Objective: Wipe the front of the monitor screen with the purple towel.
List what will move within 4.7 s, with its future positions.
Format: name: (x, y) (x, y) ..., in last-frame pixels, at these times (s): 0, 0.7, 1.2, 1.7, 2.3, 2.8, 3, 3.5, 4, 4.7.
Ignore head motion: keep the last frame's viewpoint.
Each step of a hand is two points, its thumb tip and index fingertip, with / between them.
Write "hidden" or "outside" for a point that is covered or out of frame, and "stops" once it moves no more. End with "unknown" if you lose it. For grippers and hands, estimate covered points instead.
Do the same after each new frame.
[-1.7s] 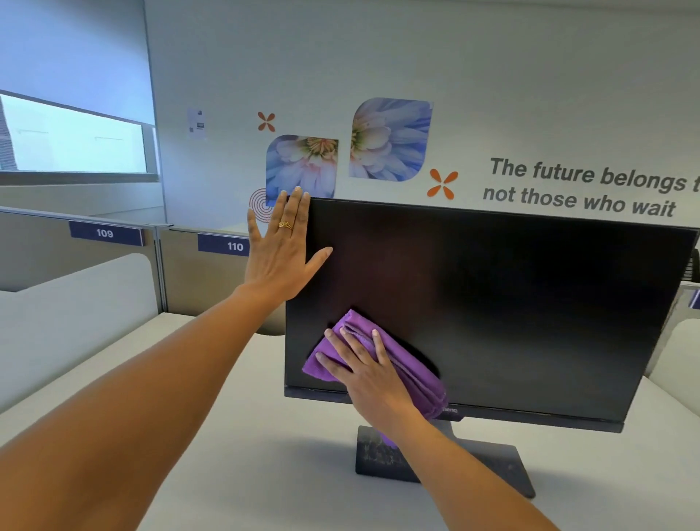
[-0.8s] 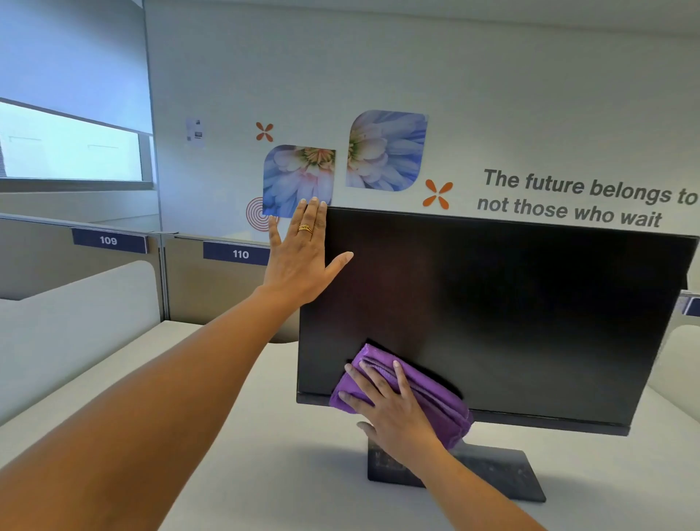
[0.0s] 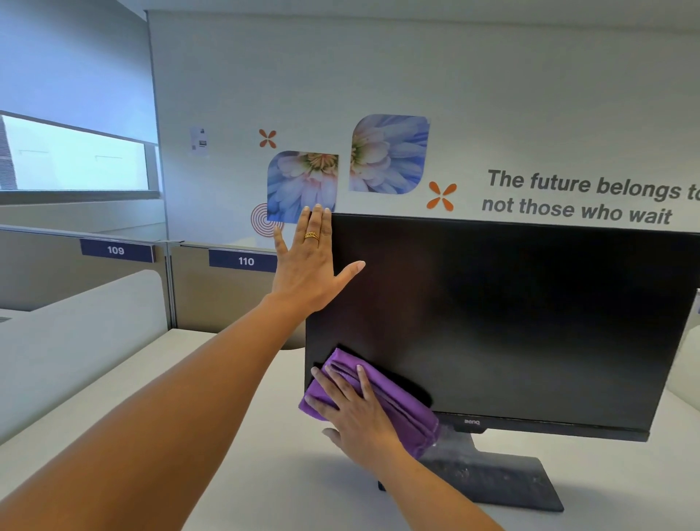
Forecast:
purple towel: (372, 401) (440, 412) (536, 423) (477, 412) (547, 432) (631, 443) (567, 422) (597, 451) (695, 473) (568, 481)
left hand: (359, 257)/(322, 204) (364, 257)/(327, 203) (380, 251)/(340, 202) (471, 269)/(444, 214) (479, 258)/(450, 204) (496, 259)/(459, 209) (530, 266)/(499, 212) (538, 272)/(503, 214) (539, 274)/(502, 215) (545, 278)/(500, 216)
right hand: (329, 439)/(314, 396) (420, 442)/(382, 407) (516, 458)/(471, 405) (457, 459)/(423, 417) (540, 481)/(494, 417) (615, 494)/(572, 401) (567, 474)/(527, 411) (592, 509)/(557, 443) outside/(652, 466) (591, 450)/(600, 433)

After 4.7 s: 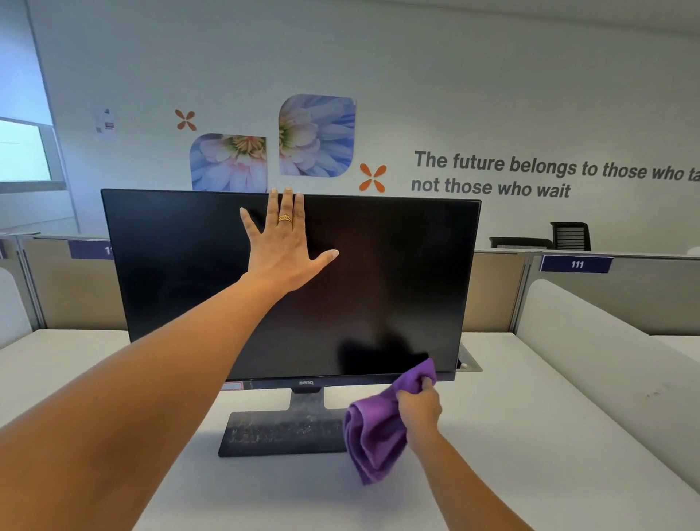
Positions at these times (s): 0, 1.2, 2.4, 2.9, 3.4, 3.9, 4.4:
purple towel: (385, 422) (194, 454) (244, 476) (275, 472) (273, 462) (371, 476) (330, 472)
left hand: (336, 245)/(295, 189) (144, 363)/(115, 329) (150, 480)/(129, 454) (152, 480)/(133, 454) (154, 480)/(134, 453) (164, 482)/(150, 449) (226, 481)/(205, 449)
right hand: (403, 392)/(418, 377) (199, 421)/(203, 386) (226, 455)/(227, 429) (248, 454)/(257, 416) (242, 436)/(247, 411) (353, 449)/(360, 420) (291, 450)/(292, 420)

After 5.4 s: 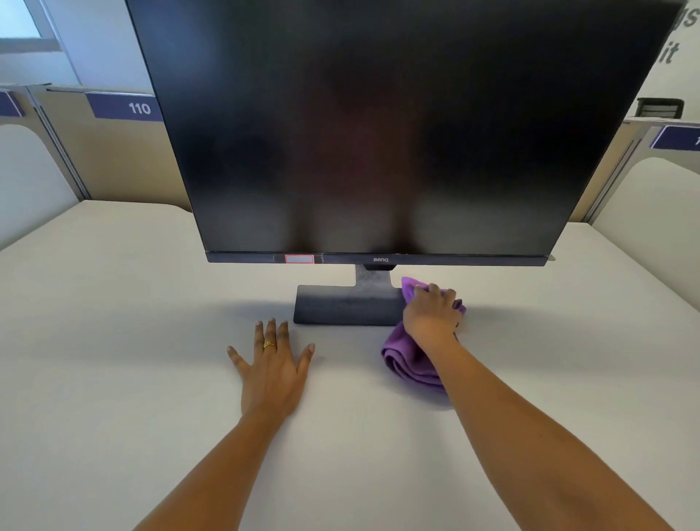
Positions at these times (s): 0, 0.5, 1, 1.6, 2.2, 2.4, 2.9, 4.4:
purple towel: (421, 337) (392, 328) (374, 306) (311, 298) (376, 293) (348, 291) (309, 305) (451, 330)
right hand: (414, 304)/(419, 286) (361, 349)/(371, 313) (346, 320)/(373, 288) (326, 318)/(318, 300) (380, 304)/(383, 292) (350, 302)/(345, 289) (319, 327)/(326, 298) (437, 340)/(449, 322)

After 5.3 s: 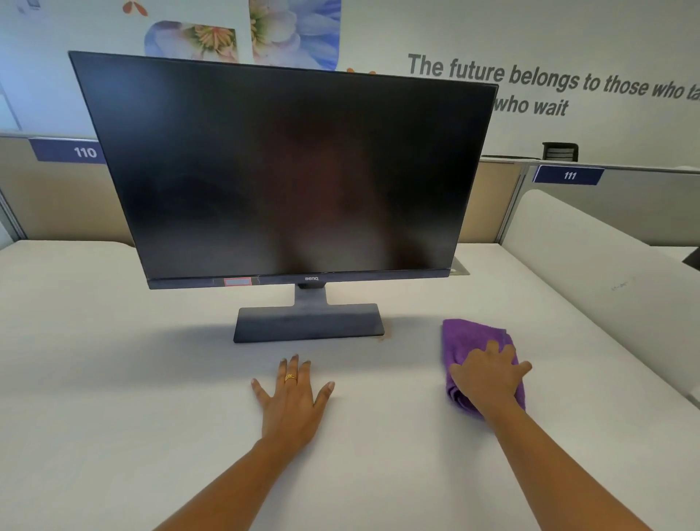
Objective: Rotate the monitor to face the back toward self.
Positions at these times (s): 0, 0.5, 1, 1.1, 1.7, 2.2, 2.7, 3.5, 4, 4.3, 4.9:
black BenQ monitor: (301, 177) (299, 180) (305, 179) (312, 181) (326, 189) (322, 218) (282, 254) (208, 220) (218, 201) (245, 190) (268, 181)
left hand: (328, 379)/(309, 355) (350, 371)/(321, 355) (347, 379)/(324, 359) (352, 380)/(329, 360) (371, 391)/(347, 363) (388, 449)/(366, 403) outside/(353, 467) (219, 473)/(201, 406) (188, 421)/(121, 371) (190, 375)/(117, 341) (172, 324)/(112, 311)
right hand: (459, 360)/(474, 363) (426, 277)/(446, 261) (439, 287)/(442, 264) (442, 290)/(445, 268) (448, 331)/(461, 298) (467, 390)/(449, 352) (364, 435)/(336, 401) (125, 410)/(143, 398) (201, 345)/(178, 342) (307, 302)/(305, 283) (292, 359)/(293, 303)

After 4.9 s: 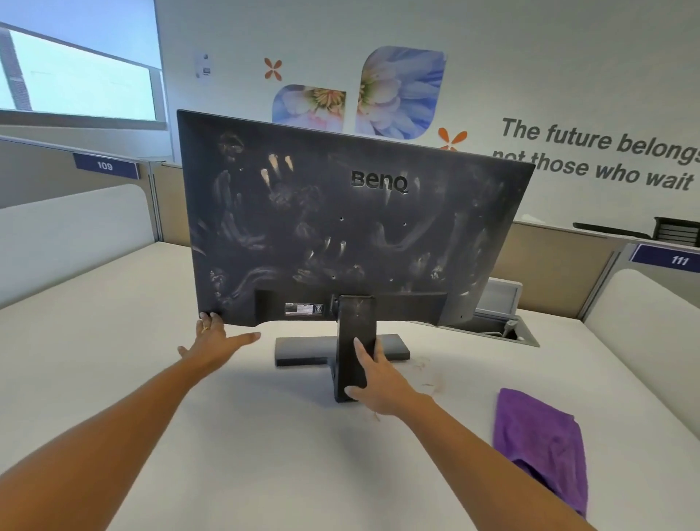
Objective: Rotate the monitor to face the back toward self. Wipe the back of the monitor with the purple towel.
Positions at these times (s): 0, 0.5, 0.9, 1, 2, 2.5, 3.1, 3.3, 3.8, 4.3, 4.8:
purple towel: (541, 445) (541, 445) (541, 445) (541, 452) (450, 384) (261, 188) (229, 170) (221, 166) (227, 166) (303, 180) (389, 195)
left hand: (255, 330)/(214, 310) (256, 313)/(222, 294) (268, 348)/(241, 328) (281, 369)/(261, 346) (257, 343)/(249, 330) (180, 177)/(182, 166) (168, 106)/(200, 106) (163, 103)/(200, 101) (157, 90)/(203, 105) (238, 130)/(239, 102) (317, 149)/(304, 110)
right hand: (345, 387)/(354, 335) (335, 386)/(348, 335) (453, 392)/(468, 373) (479, 413)/(504, 399) (457, 356)/(487, 335) (267, 188)/(274, 153) (211, 154)/(223, 110) (198, 134)/(205, 93) (205, 124)/(217, 101) (283, 135)/(292, 112) (373, 148)/(383, 123)

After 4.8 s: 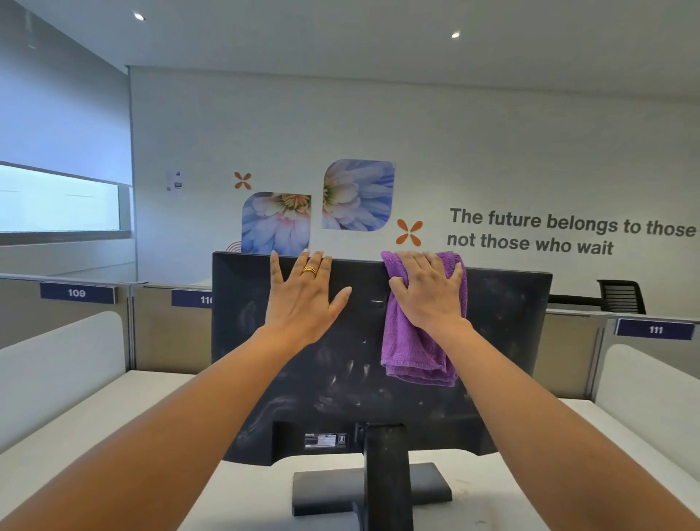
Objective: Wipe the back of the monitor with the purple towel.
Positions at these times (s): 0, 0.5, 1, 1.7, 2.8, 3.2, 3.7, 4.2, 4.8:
purple towel: (423, 320) (514, 322) (519, 331) (523, 334) (521, 338) (474, 337) (484, 334) (469, 339) (457, 317)
left hand: (347, 281)/(328, 244) (389, 288)/(360, 248) (399, 302)/(356, 249) (404, 305)/(357, 250) (405, 309)/(356, 252) (408, 308)/(356, 252) (406, 308)/(357, 252) (407, 307)/(359, 251) (405, 316)/(356, 252)
right hand: (394, 273)/(398, 248) (492, 282)/(498, 254) (502, 290)/(523, 269) (492, 297)/(524, 273) (487, 296)/(515, 272) (411, 319)/(432, 277) (442, 299)/(469, 267) (435, 305)/(440, 282) (413, 273)/(419, 253)

